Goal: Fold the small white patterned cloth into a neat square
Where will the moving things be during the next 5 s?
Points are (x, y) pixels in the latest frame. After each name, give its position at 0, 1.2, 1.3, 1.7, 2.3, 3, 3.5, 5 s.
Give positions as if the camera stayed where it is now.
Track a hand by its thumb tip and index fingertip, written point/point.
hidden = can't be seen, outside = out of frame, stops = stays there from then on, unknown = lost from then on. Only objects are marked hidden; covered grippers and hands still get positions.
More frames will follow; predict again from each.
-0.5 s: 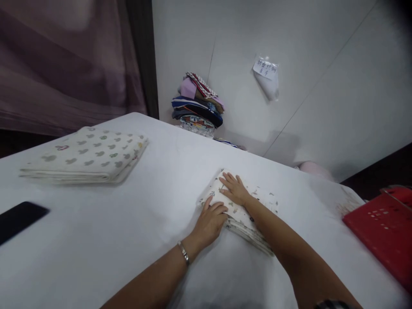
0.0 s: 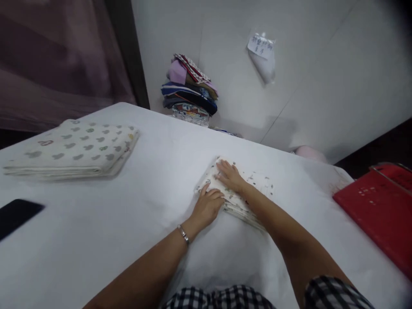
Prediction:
right hand: (217, 177)/(217, 165) (274, 223)/(272, 218) (273, 223)/(272, 217) (268, 221)/(265, 214) (269, 219)/(266, 212) (267, 218)/(263, 215) (273, 213)/(266, 213) (271, 222)/(270, 228)

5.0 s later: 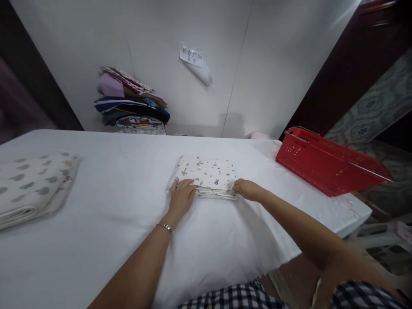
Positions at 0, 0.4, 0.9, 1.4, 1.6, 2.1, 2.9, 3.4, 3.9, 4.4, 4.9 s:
left hand: (194, 189)/(198, 189) (194, 189)/(198, 189) (200, 187)/(204, 188) (211, 188)/(214, 190) (210, 190)/(213, 192) (211, 191)/(215, 192) (210, 194)/(211, 195) (159, 189)/(162, 188) (173, 191)/(175, 184) (169, 190)/(172, 185) (176, 191)/(182, 180)
right hand: (236, 191)/(237, 196) (236, 191)/(236, 195) (234, 188)/(235, 191) (237, 188)/(235, 190) (236, 190)/(234, 191) (237, 193)/(235, 195) (214, 203)/(211, 189) stops

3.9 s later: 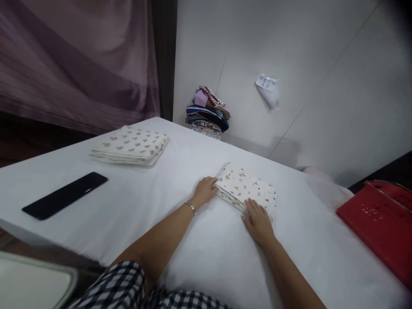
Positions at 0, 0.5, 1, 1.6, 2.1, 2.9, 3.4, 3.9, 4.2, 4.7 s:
small white patterned cloth: (247, 191) (245, 190) (247, 190) (245, 188) (245, 192) (240, 202) (237, 202) stops
left hand: (215, 187)/(218, 181) (213, 184)/(216, 182) (219, 187)/(226, 181) (228, 197)/(229, 187) (225, 181)/(224, 179) (218, 190)/(211, 184) (233, 187)/(228, 176) (231, 187)/(227, 177) (222, 179)/(220, 172) (219, 179)/(216, 172)
right hand: (245, 216)/(245, 202) (245, 217)/(245, 202) (245, 216)/(244, 201) (253, 196)/(258, 189) (270, 192)/(276, 190) (266, 204)/(275, 196) (248, 188)/(255, 181) (274, 187)/(270, 188) (267, 188)/(266, 191) (270, 188)/(267, 191)

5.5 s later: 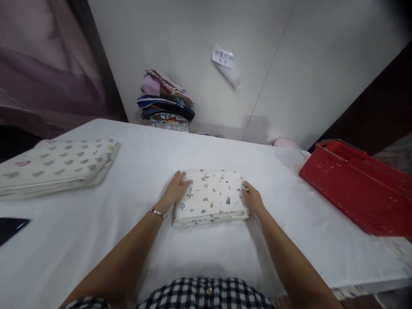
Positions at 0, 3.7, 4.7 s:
small white patterned cloth: (212, 196) (222, 212) (211, 196)
left hand: (189, 181)/(186, 174) (175, 222)/(177, 208) (248, 206)/(245, 208)
right hand: (244, 189)/(243, 182) (295, 213)/(285, 204) (254, 206)/(254, 215)

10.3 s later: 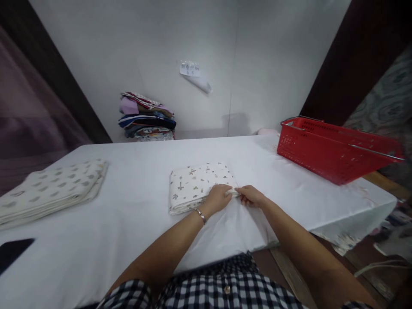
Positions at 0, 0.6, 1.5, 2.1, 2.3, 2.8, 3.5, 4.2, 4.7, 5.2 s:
left hand: (230, 195)/(232, 191) (169, 207)/(168, 215) (189, 203)/(190, 199) (193, 199)/(199, 201) (198, 199)/(202, 198) (199, 198)/(203, 196) (202, 197)/(205, 198) (202, 200)/(204, 201) (198, 199)/(205, 197) (204, 200)/(206, 201)
right hand: (234, 188)/(239, 196) (235, 189)/(239, 196) (223, 193)/(222, 190) (220, 191)/(217, 194) (220, 192)/(215, 194) (216, 197)/(212, 195) (213, 197)/(211, 195) (214, 198)/(210, 197) (214, 195)/(209, 194) (216, 195)/(209, 191)

